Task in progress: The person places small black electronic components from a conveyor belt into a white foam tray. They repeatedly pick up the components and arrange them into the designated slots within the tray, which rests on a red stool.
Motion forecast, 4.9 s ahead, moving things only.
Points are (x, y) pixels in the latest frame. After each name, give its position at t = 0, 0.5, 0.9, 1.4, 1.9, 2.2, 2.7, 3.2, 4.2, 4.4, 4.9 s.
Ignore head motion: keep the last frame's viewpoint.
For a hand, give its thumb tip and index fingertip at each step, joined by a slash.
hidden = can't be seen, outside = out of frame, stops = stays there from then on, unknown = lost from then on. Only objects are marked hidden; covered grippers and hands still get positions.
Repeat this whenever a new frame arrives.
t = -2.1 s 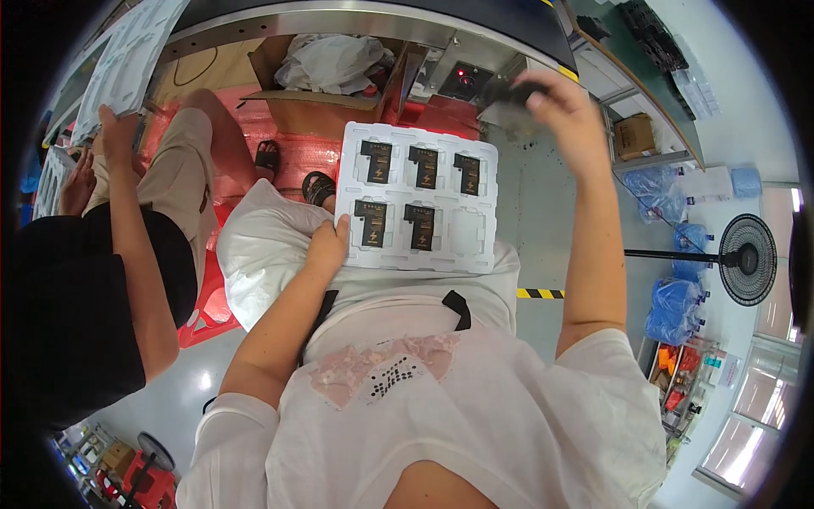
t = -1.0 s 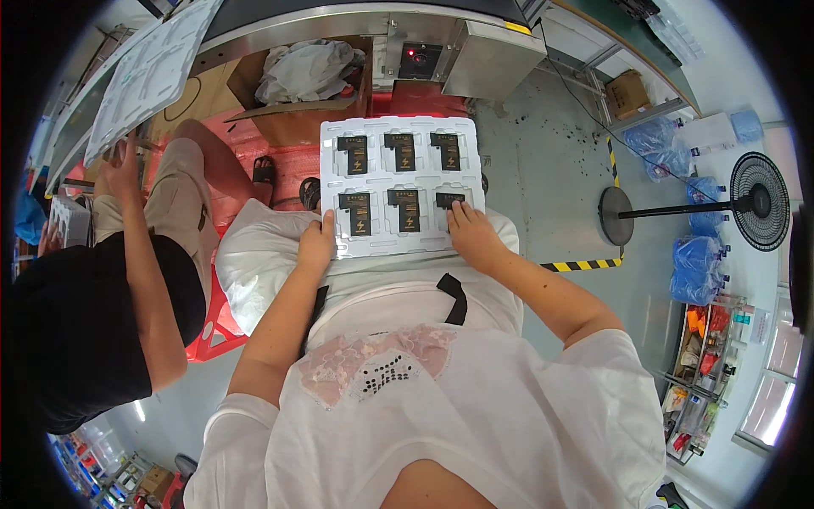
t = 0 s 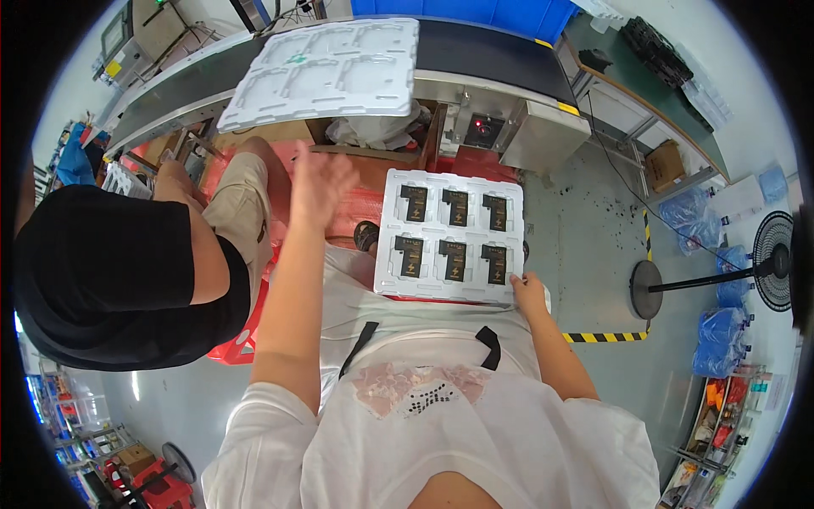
white tray with green mark: (328, 71) (377, 137) (418, 239) (453, 235) (433, 240) (425, 247) (427, 255) (434, 262) (451, 243) stops
small black battery: hidden hidden hidden hidden hidden hidden hidden hidden (364, 21) (364, 21) (406, 25)
left hand: (298, 145)/(330, 154) (315, 219)/(332, 200) (367, 307)/(383, 310) (386, 265)/(369, 270) (357, 267)/(351, 283) (358, 279)/(353, 287) (395, 196)/(392, 179) (372, 294)/(367, 286) (393, 269)/(363, 255) (405, 265)/(373, 240) (410, 247)/(376, 226)
right hand: (511, 276)/(520, 273) (523, 270)/(537, 258) (496, 243)/(494, 227) (507, 234)/(513, 244) (500, 214)/(514, 211) (498, 218)/(506, 211) (444, 327)/(458, 330) (497, 258)/(513, 264) (513, 280)/(511, 297) (539, 250)/(541, 254) (420, 23)/(418, 1)

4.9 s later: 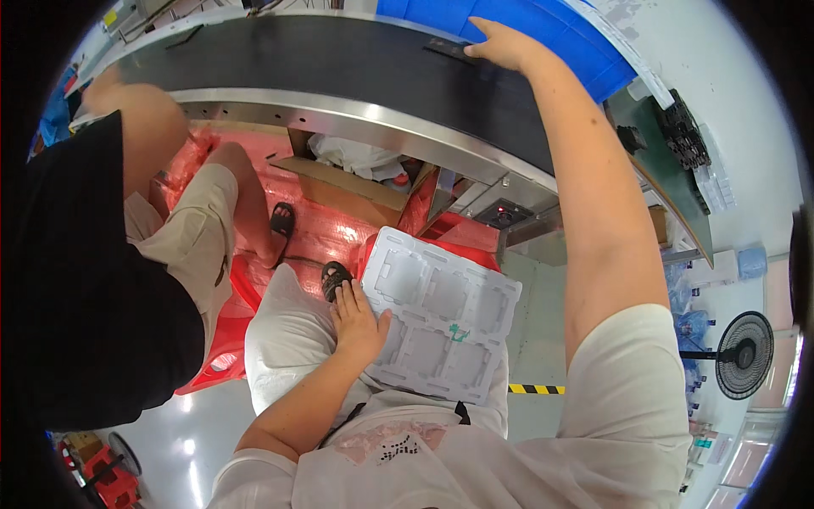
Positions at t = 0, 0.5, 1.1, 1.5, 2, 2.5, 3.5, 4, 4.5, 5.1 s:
small black battery: (450, 50) (486, 103) (402, 278) (400, 277) (393, 277) stops
small black battery: hidden hidden hidden hidden hidden (428, 40) (482, 319) (438, 286) (436, 295) (436, 295)
left hand: (386, 312)/(352, 282) (378, 304)/(359, 277) (361, 312)/(343, 290) (366, 313)/(345, 293) (379, 319)/(358, 289) (413, 322)/(410, 288) (483, 143)/(494, 105) (359, 319)/(333, 296) (356, 333)/(343, 323) (287, 335)/(256, 311)
right hand: (464, 50)/(469, 19) (497, 102)/(519, 97) (411, 296)/(426, 277) (404, 297)/(407, 269) (416, 292)/(422, 272) (472, 48)/(485, 37) (489, 325)/(487, 336) (446, 301)/(444, 301) (429, 367)/(439, 342) (543, 338)/(554, 326)

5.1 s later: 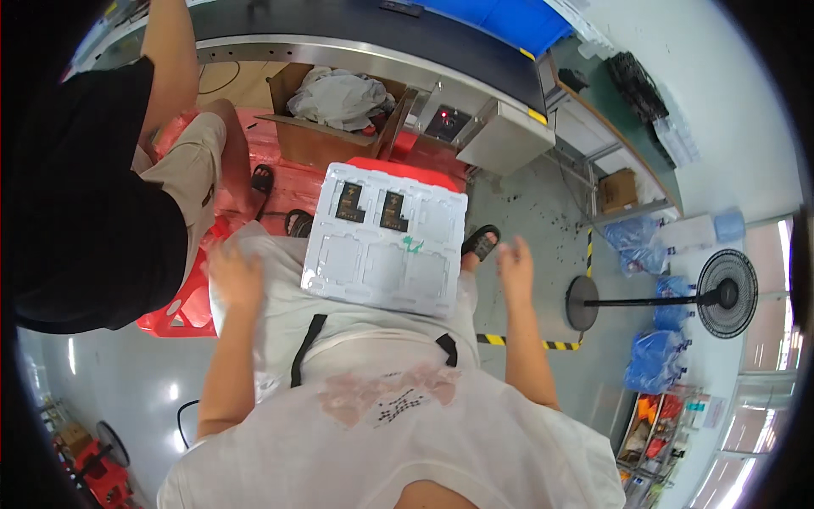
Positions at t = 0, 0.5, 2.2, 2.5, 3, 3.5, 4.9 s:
small black battery: (402, 8) (445, 21) (432, 219) stops
small black battery: hidden hidden hidden (398, 32) (481, 47) (356, 260) (332, 256)
left hand: (257, 257)/(229, 235) (242, 242)/(230, 242) (233, 250)/(220, 248) (234, 252)/(222, 251) (235, 245)/(225, 246) (227, 256)/(218, 256) (229, 256)/(222, 258)
right hand: (502, 247)/(512, 239) (463, 33)/(466, 11) (426, 249)/(437, 240) (456, 84)/(455, 77) (485, 63)/(509, 56) (370, 250)/(374, 266) (440, 23)/(451, 6)

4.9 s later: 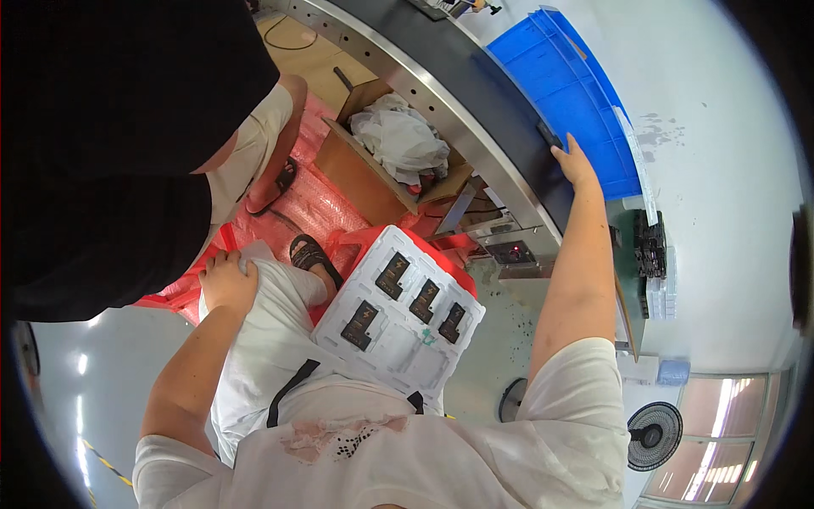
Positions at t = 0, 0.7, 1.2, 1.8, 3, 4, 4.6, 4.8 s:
plain white six-slot tray: hidden hidden hidden hidden (346, 17) (346, 17) (441, 115) (426, 170)
small black battery: (549, 136) (479, 282) (401, 349) stops
small black battery: (426, 8) hidden hidden hidden (599, 227) (438, 370) stops
right hand: (551, 147)/(567, 134) (486, 302)/(491, 316) (407, 360)/(407, 359) (512, 305)/(510, 302) (591, 236)/(594, 224) (425, 373)/(426, 374) (401, 395)/(410, 370) (400, 393)/(411, 371)

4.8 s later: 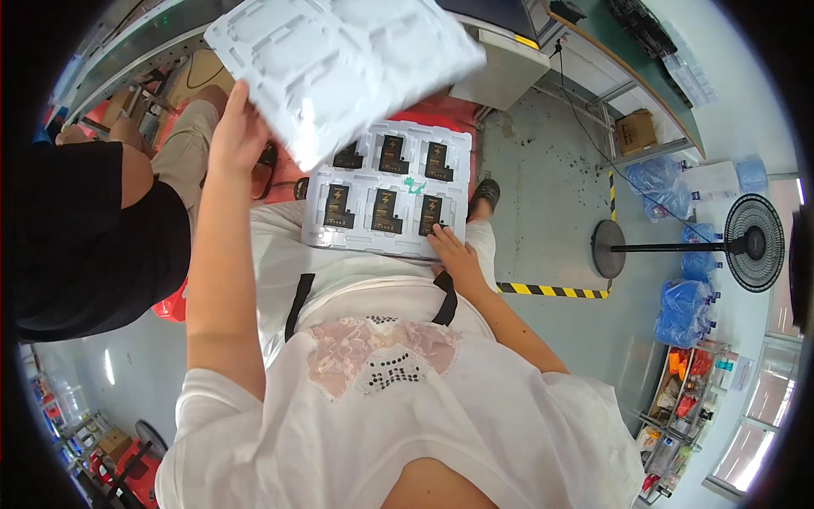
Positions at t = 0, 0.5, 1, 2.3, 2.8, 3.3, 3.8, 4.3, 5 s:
plain white six-slot tray: (341, 64) (369, 158) (407, 177) (395, 179) (396, 181) (394, 142) (388, 148) (395, 185) (453, 121)
left hand: (243, 82)/(262, 73) (308, 104)/(318, 101) (342, 151)/(316, 133) (331, 220)/(316, 215) (327, 218)/(314, 200) (297, 153)/(304, 154) (299, 170)/(303, 163) (324, 219)/(315, 213) (272, 172)/(197, 133)
right hand: (435, 266)/(432, 237) (494, 181)/(460, 189) (469, 221)/(451, 239) (469, 213)/(474, 212) (465, 212)/(477, 209) (509, 171)/(481, 171) (445, 246)/(439, 229) (476, 212)/(478, 211) (650, 164)/(648, 107)

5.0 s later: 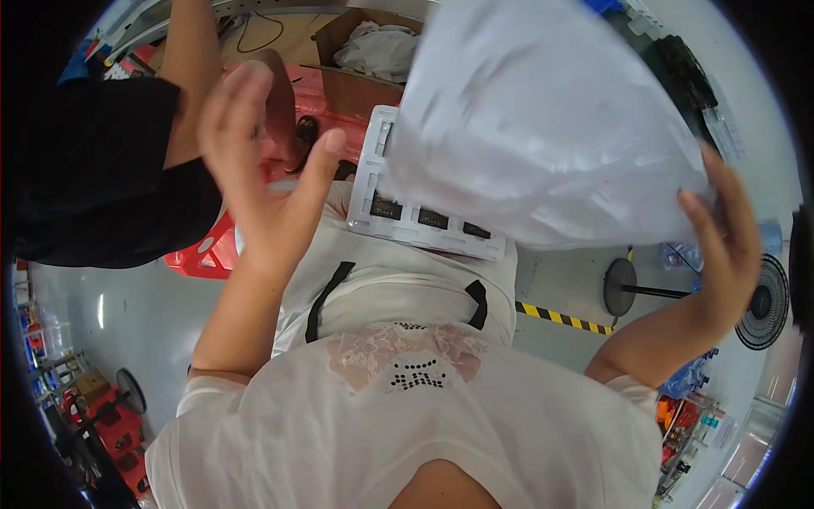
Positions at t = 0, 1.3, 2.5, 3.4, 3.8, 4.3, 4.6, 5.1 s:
plain white six-slot tray: (541, 127) (431, 179) (434, 185) (424, 179) stops
small black battery: hidden hidden hidden outside (419, 97) (404, 144) stops
left hand: (348, 134)/(281, 73) (362, 161)/(353, 168) (361, 182)/(350, 199) (280, 165)/(273, 175) (281, 165)/(272, 175) (273, 173)/(266, 183) (275, 173)/(266, 177) (279, 182)/(255, 186)
right hand: (690, 201)/(695, 152) (498, 193)/(505, 210) (503, 221)/(517, 233) outside (418, 89)/(436, 101) (403, 180)/(412, 147) (404, 183)/(406, 159) (416, 167)/(402, 152)

